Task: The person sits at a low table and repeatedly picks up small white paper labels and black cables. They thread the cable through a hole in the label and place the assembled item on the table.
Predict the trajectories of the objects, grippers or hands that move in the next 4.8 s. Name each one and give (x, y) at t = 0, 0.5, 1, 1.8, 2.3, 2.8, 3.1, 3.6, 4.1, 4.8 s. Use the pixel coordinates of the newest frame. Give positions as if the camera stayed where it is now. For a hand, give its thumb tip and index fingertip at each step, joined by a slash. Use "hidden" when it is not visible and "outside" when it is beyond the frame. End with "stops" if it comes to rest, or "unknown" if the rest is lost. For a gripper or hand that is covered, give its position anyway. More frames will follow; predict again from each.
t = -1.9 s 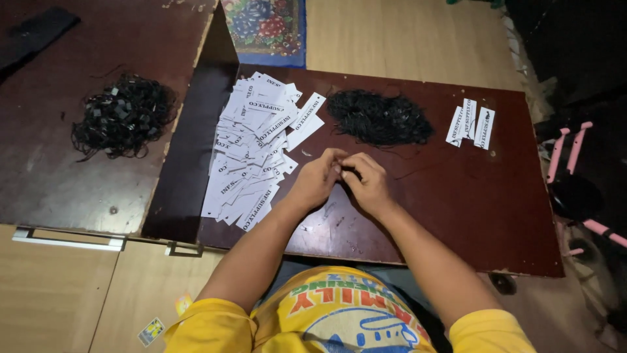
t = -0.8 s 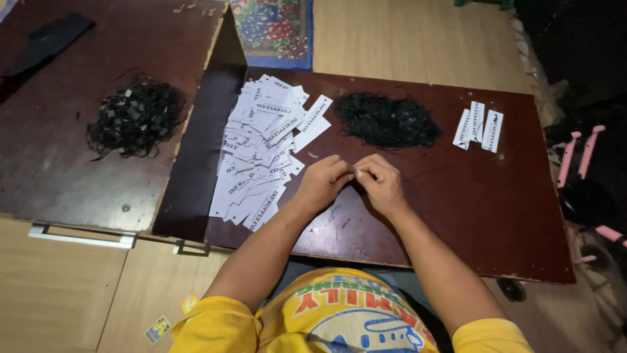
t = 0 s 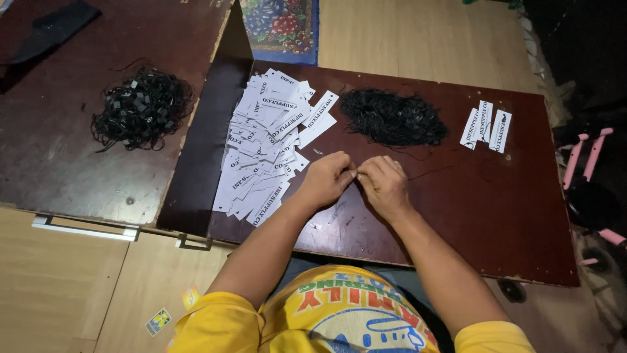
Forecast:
white paper label: hidden hidden hidden (293, 113) (328, 128) (344, 150) (354, 157) (352, 170) (355, 175) (356, 177)
thin black cable: (356, 173) (354, 172) (358, 169) (359, 170) (363, 167) (366, 166) stops
left hand: (357, 173)/(350, 172) (356, 172)/(350, 169) (315, 136)/(309, 124) (289, 129)/(282, 133) (316, 146)/(320, 131) (338, 161)/(336, 157) (350, 161)/(360, 151) (356, 177)/(360, 149) (359, 171)/(365, 153) (362, 177)/(370, 160)
right hand: (358, 173)/(359, 173) (356, 174)/(359, 174) (360, 170)/(361, 171) (362, 169)/(362, 171) (365, 167)/(366, 169) (369, 164)/(369, 167) (371, 163)/(370, 168) stops

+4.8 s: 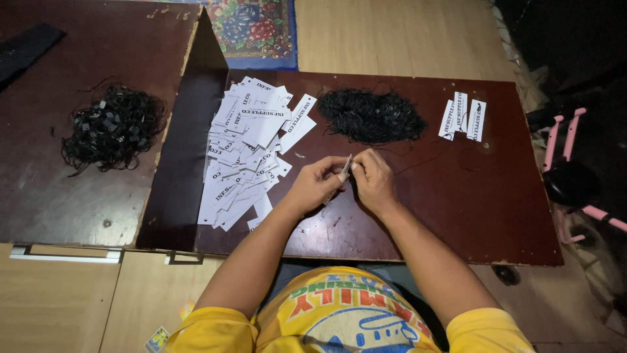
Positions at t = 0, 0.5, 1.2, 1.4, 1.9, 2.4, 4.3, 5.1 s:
white paper label: (339, 177) (355, 188) (336, 189) (341, 196) (338, 155) (376, 128) (497, 87) (499, 117)
thin black cable: (351, 163) (346, 167) (340, 169) (338, 166) (322, 164) (330, 162) (458, 124) (488, 136)
left hand: (345, 177)/(351, 160) (338, 170)/(346, 165) (337, 170)/(339, 173) (337, 171)/(339, 174) (303, 147)/(304, 150) (273, 136)/(271, 141) (472, 322)/(477, 310) (349, 174)/(348, 167)
right hand: (354, 162)/(356, 167) (353, 165)/(353, 167) (346, 170)/(345, 168) (349, 171)/(335, 163) (352, 166)/(351, 170) (374, 154)/(369, 154) (464, 123)/(459, 126) (491, 134)/(497, 135)

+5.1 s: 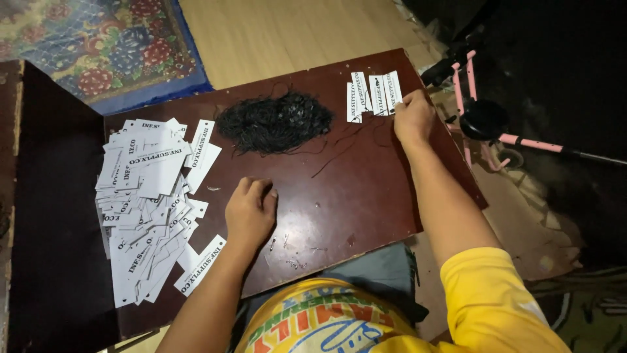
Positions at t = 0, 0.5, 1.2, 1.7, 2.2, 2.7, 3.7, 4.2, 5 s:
white paper label: (378, 95) (378, 95) (381, 95) (378, 96) (381, 100) (390, 129) (393, 143) (381, 131) (374, 95)
right hand: (399, 104)/(403, 103) (405, 102)/(407, 99) (392, 118)/(383, 116) (385, 94)/(384, 88) (383, 96)/(378, 92) (396, 133)/(387, 128) (403, 141)/(400, 139) (388, 140)/(386, 128) (375, 114)/(382, 96)

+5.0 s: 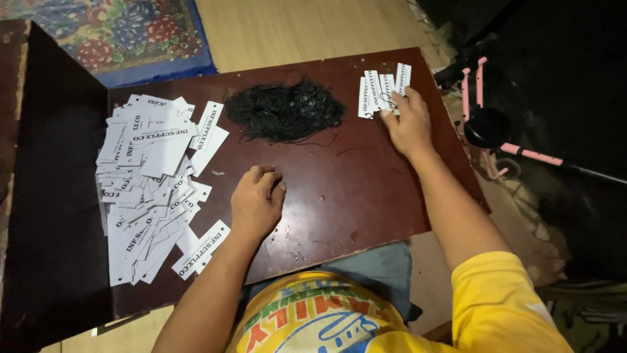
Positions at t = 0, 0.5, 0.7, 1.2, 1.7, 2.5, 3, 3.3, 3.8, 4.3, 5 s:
thin black cable: (350, 150) (350, 150) (350, 150) (350, 150) (350, 150) (324, 151) (321, 165) (325, 156) (305, 148) (295, 165) (258, 183)
left hand: (283, 184)/(280, 179) (283, 184)/(280, 179) (283, 184)/(280, 178) (282, 184)/(279, 178) (281, 184)/(278, 178) (284, 185)/(282, 181) (325, 171)/(320, 166) (321, 156)/(317, 153) (269, 134)/(265, 136) (270, 160)/(267, 159) (276, 169)/(272, 151)
right hand: (386, 112)/(394, 94) (372, 120)/(376, 104) (372, 121)/(381, 99) (370, 121)/(375, 102) (366, 128)/(366, 105) (341, 141)/(341, 136) (335, 148)/(338, 151) (339, 145)/(340, 146) (355, 137)/(352, 133) (348, 140)/(347, 135) (280, 169)/(275, 160)

